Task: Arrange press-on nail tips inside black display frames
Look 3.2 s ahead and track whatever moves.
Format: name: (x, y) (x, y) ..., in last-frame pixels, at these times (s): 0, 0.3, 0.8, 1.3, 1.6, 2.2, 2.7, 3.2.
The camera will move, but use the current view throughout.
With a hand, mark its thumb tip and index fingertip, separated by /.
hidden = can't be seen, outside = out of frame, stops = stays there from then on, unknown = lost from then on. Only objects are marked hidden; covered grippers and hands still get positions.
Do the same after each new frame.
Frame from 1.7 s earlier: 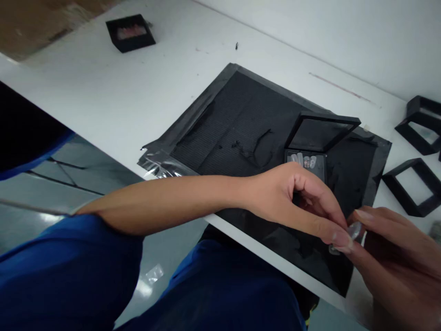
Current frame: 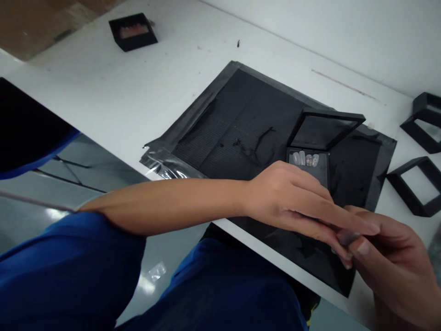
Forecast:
silver-gray press-on nail tip: (347, 236) (342, 235) (335, 232) (345, 227) (350, 223) (355, 221) (353, 229) (353, 218)
left hand: (337, 259)/(355, 243) (337, 242)/(343, 237) (328, 255)/(345, 232) (322, 241)/(338, 227) (341, 241)/(328, 220) (348, 237)/(344, 219) (348, 236)/(345, 225) (355, 230)/(347, 231)
right hand: (347, 243)/(342, 249) (342, 235)/(338, 245) (338, 234)/(336, 247) (349, 228)/(341, 228) (353, 228)/(342, 227) (351, 228)/(345, 222) (347, 233)/(344, 224) (345, 231)/(341, 231)

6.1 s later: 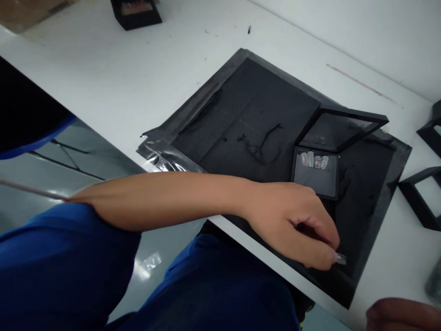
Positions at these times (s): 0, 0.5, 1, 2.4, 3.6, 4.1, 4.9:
silver-gray press-on nail tip: hidden hidden (339, 185) (333, 165) stops
clear plastic tub of nail tips: (434, 279) (434, 279) (434, 279) (434, 279) outside outside outside
left hand: (332, 266)/(297, 260) (324, 261)/(292, 250) (321, 269)/(289, 257) (339, 244)/(313, 241) outside/(419, 310) outside outside

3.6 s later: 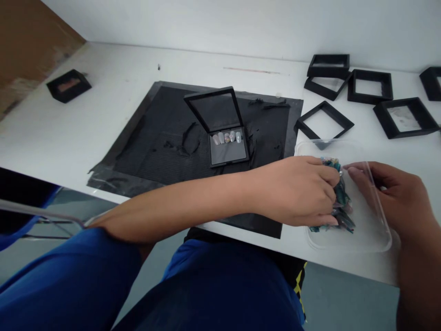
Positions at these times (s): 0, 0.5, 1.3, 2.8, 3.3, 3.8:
clear plastic tub of nail tips: (345, 196) (344, 196) (348, 199) (322, 182) stops
translucent gray press-on nail tip: hidden hidden hidden (150, 211) (142, 170) (181, 170)
left hand: (337, 224)/(320, 217) (351, 217)/(369, 212) (360, 225)/(377, 208) (151, 239)/(144, 215) (115, 189)/(162, 159) (153, 162)/(211, 130)
right hand: (348, 175)/(347, 173) (350, 175)/(348, 173) (359, 174)/(359, 170) unknown

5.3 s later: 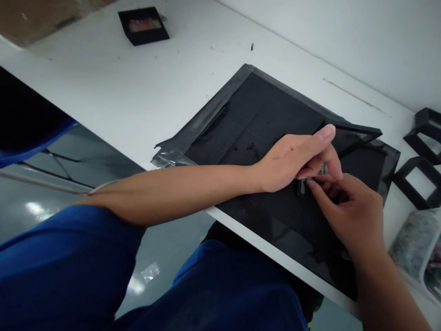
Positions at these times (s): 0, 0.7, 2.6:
left hand: (344, 126)/(341, 186) (351, 171)/(328, 195) (420, 269)/(393, 255)
right hand: (313, 185)/(315, 183) (319, 183)/(323, 197) unknown

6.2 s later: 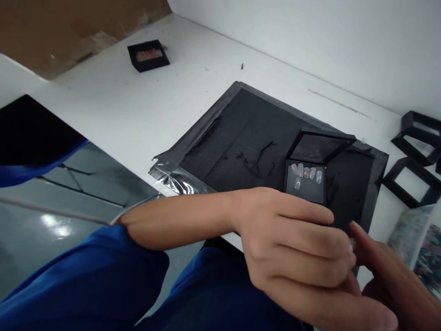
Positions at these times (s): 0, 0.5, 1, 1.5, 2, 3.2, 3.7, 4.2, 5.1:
translucent gray press-on nail tip: (352, 245) (350, 234) hidden hidden hidden hidden hidden hidden (301, 184)
left hand: (342, 304)/(343, 316) (362, 288)/(346, 312) (303, 196)/(321, 199) (305, 189)/(314, 196) (306, 184)/(312, 189) (298, 196)/(281, 196) (309, 203)/(291, 201) (360, 242)/(341, 242) (398, 222)/(394, 229)

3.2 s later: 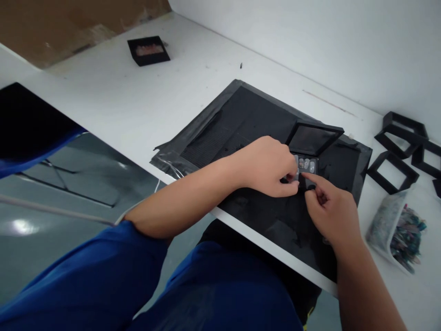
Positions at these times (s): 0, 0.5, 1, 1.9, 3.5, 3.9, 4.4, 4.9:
pinkish-gray press-on nail tip: hidden hidden hidden hidden (317, 211) (315, 210) (318, 204) (324, 201)
left hand: (293, 182)/(277, 183) (302, 185)/(287, 186) (345, 214)/(330, 217) (379, 205)/(375, 211) (328, 211)/(311, 211) (320, 219)/(313, 212) (321, 211)/(314, 213) (325, 196)/(311, 205)
right hand: (312, 193)/(302, 176) (318, 197)/(306, 181) outside (433, 218)/(426, 214) (338, 226)/(342, 202) (309, 219)/(309, 202) (312, 215)/(316, 194) (318, 211)/(327, 188)

